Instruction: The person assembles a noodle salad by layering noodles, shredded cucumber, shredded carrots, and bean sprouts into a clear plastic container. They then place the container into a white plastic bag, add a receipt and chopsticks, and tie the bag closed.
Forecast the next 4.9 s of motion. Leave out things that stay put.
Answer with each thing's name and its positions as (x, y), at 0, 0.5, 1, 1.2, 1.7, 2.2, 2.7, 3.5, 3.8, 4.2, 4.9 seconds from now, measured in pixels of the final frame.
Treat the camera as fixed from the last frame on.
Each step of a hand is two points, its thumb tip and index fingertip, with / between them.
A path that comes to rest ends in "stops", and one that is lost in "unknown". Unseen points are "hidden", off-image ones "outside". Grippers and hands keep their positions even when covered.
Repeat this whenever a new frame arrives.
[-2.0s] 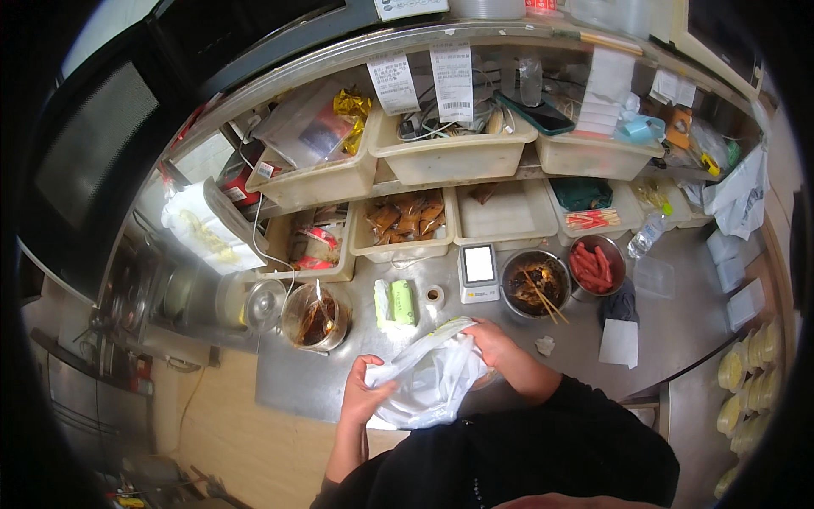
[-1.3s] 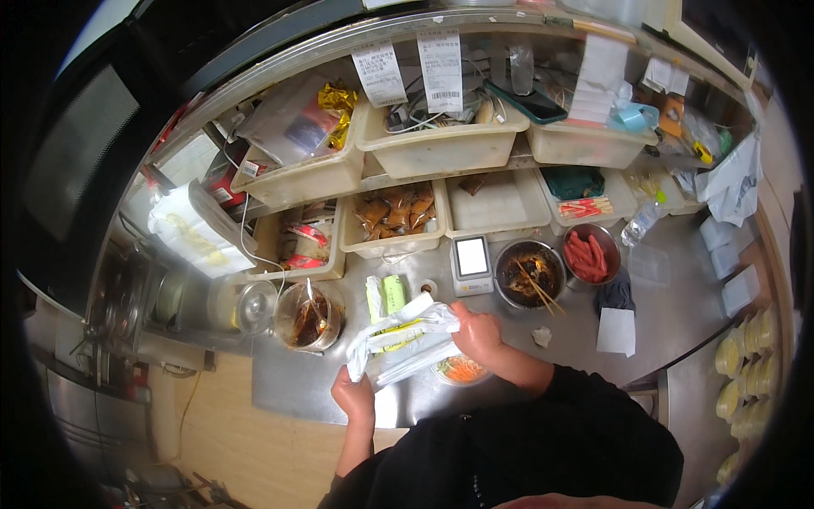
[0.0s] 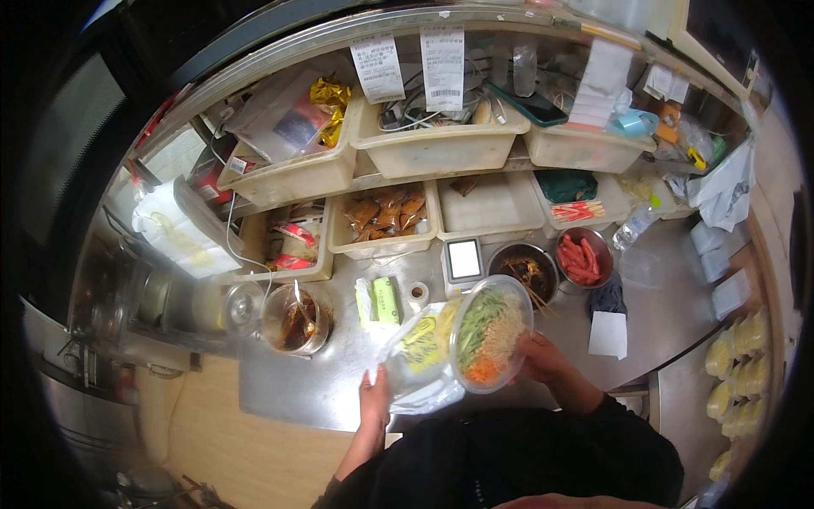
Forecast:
white plastic bag: (417, 359) (435, 366) (451, 346) (458, 345) (459, 350) (459, 352) (448, 353) (434, 351) stops
clear container of noodle salad: (491, 333) (448, 362) (460, 351) (464, 349) (463, 351) (438, 350) stops
left hand: (380, 367)/(379, 368) (396, 353)/(401, 365) (416, 380)/(407, 376) (419, 366)/(422, 376) (398, 346)/(415, 349) (413, 373)/(398, 330) (403, 383)/(369, 325) (383, 384)/(340, 322) (383, 383)/(341, 321) (386, 378)/(346, 323) (385, 376)/(345, 327)
right hand: (516, 341)/(497, 338) (472, 358)/(466, 359) (493, 335)/(505, 313) (501, 321)/(511, 307) (506, 328)/(508, 335) (494, 341)/(493, 325) (487, 348)/(486, 325) (479, 341)/(476, 316) (478, 342)/(473, 318) (475, 344)/(470, 324) (476, 340)/(477, 324)

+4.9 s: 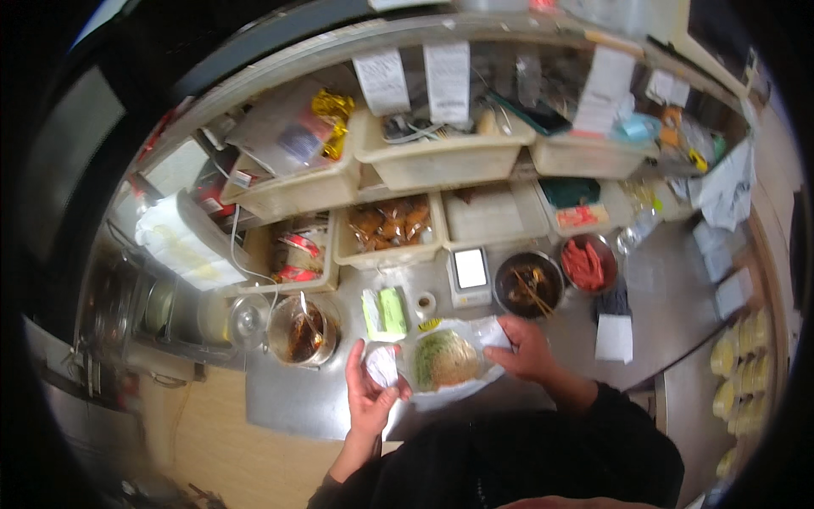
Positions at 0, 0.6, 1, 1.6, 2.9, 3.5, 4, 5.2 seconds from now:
white plastic bag: (443, 361) (449, 353) (445, 352) (437, 353) (442, 360) (439, 353) (447, 367) (429, 406)
chopsticks in red wrapper: hidden hidden hidden (473, 217) (636, 386) (605, 492) outside (455, 364)
brown sauce packet: hidden hidden hidden hidden (600, 373) (589, 484) outside (406, 365)
left hand: (396, 389)/(354, 341) (386, 380)/(343, 339) (381, 375)/(335, 342) (370, 388)/(339, 355) (364, 370)/(351, 328) (362, 359)/(360, 343) (388, 373)/(389, 358) (403, 442)/(356, 394)
right hand: (485, 350)/(486, 335) (582, 225)/(583, 229) (583, 221)/(585, 219) (469, 219)/(464, 213) (610, 385)/(613, 379) (596, 493)/(587, 499) outside (443, 377)/(438, 377)

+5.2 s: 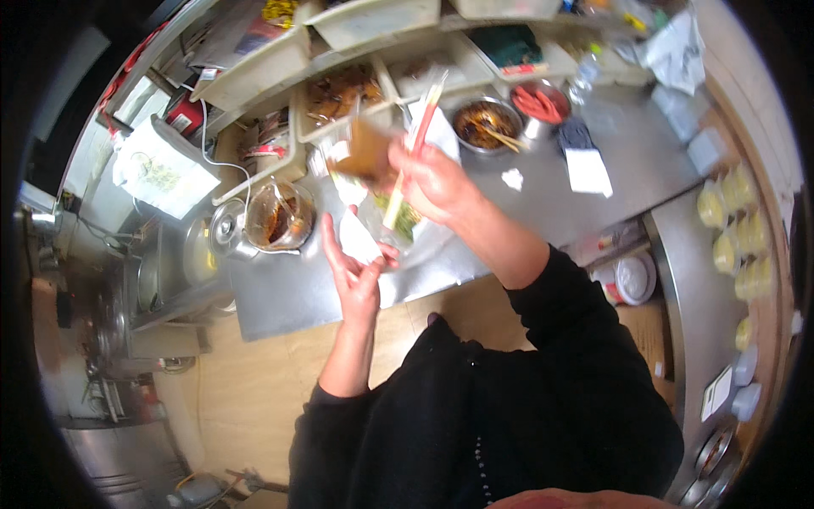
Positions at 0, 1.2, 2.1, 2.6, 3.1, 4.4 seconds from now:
white plastic bag: (401, 210) (410, 181) (393, 176) (400, 182) (413, 199) (424, 197)
chopsticks in red wrapper: (415, 150) (404, 167) hidden hidden hidden hidden
brown sauce packet: (365, 153) (411, 192) hidden hidden hidden hidden
left hand: (382, 259)/(326, 216) (372, 236)/(337, 194) (386, 177)/(365, 151) (373, 193)/(357, 156) (403, 233)/(379, 189) (384, 180)/(382, 172)
right hand: (402, 153)/(398, 155) (460, 158)/(465, 134) (401, 168)/(385, 153) (416, 179)/(406, 164) (441, 231)/(403, 199) (411, 186)/(404, 189)

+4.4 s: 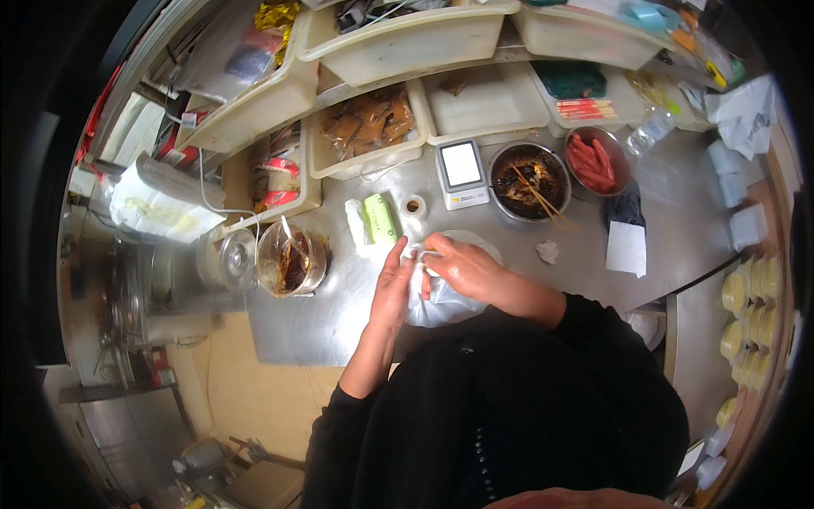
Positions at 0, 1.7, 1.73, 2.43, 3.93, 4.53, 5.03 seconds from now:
white plastic bag: (448, 282) (403, 261) (407, 260) (415, 258) (447, 270) stops
left hand: (405, 259)/(404, 237) (399, 266)/(386, 243) (398, 263)/(387, 242) (392, 233)/(384, 219) (376, 208)/(387, 213) (392, 241)/(392, 234) (378, 246)/(373, 242)
right hand: (435, 271)/(427, 270) (427, 284)/(425, 236) (427, 281)/(424, 239) (444, 272)/(449, 268) (474, 296)/(470, 274) (487, 266)/(468, 273) (499, 248)/(470, 246)

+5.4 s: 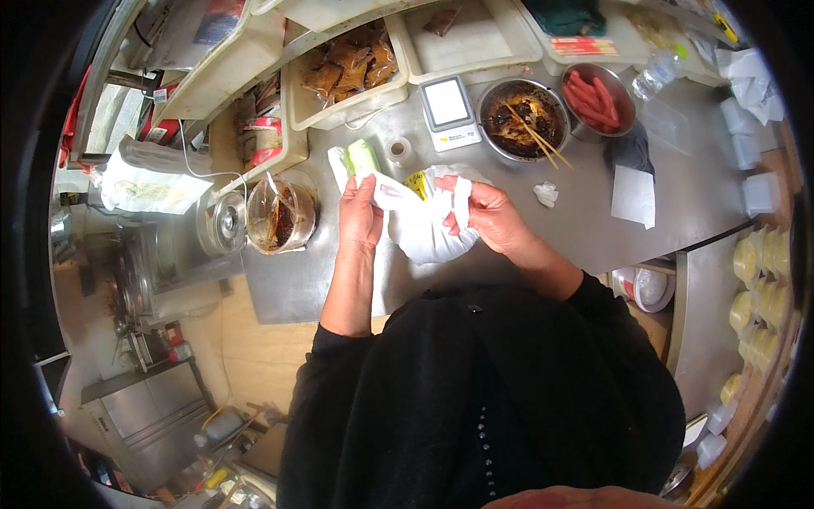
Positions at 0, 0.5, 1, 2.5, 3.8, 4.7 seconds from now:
printed paper receipt: hidden outside outside outside outside (406, 0)
left hand: (369, 175)/(369, 166) (387, 198)/(383, 189) (398, 198)/(403, 189) (397, 168)/(386, 163) (366, 235)/(355, 209) (368, 243)/(367, 232)
right hand: (455, 213)/(441, 181) (424, 189)/(422, 189) (425, 190)/(419, 169) (466, 246)/(483, 245) (596, 411)/(524, 315) (402, 30)/(392, 15)

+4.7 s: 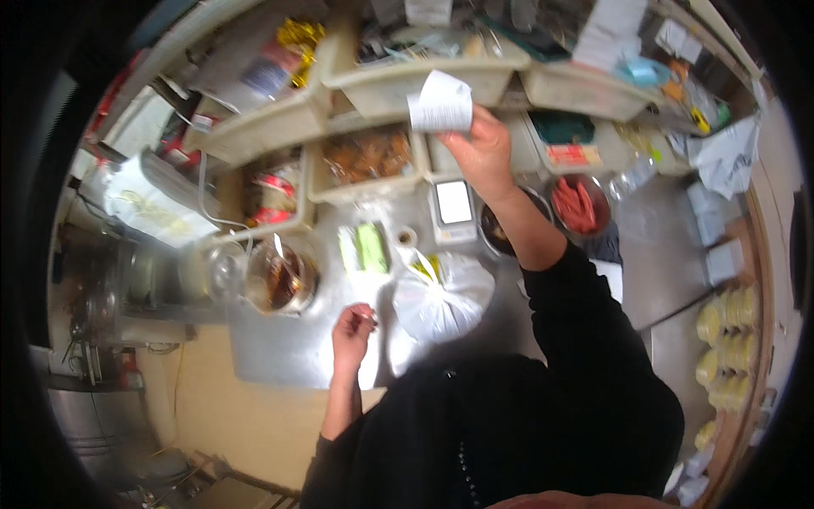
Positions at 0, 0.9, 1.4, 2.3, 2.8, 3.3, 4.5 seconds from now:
printed paper receipt: (441, 104) (455, 200) (475, 191) (630, 39) (630, 24) (625, 27) (587, 215)
left hand: (368, 320)/(368, 310) (393, 309)/(394, 305) (403, 308)/(404, 304) (437, 182)/(437, 174) outside outside (542, 158)/(564, 151)
right hand: (442, 138)/(438, 123) (449, 214)/(445, 206) (466, 204)/(460, 191) (616, 32)/(613, 26) (609, 30)/(608, 30) (600, 36)/(609, 48) (576, 231)/(546, 176)

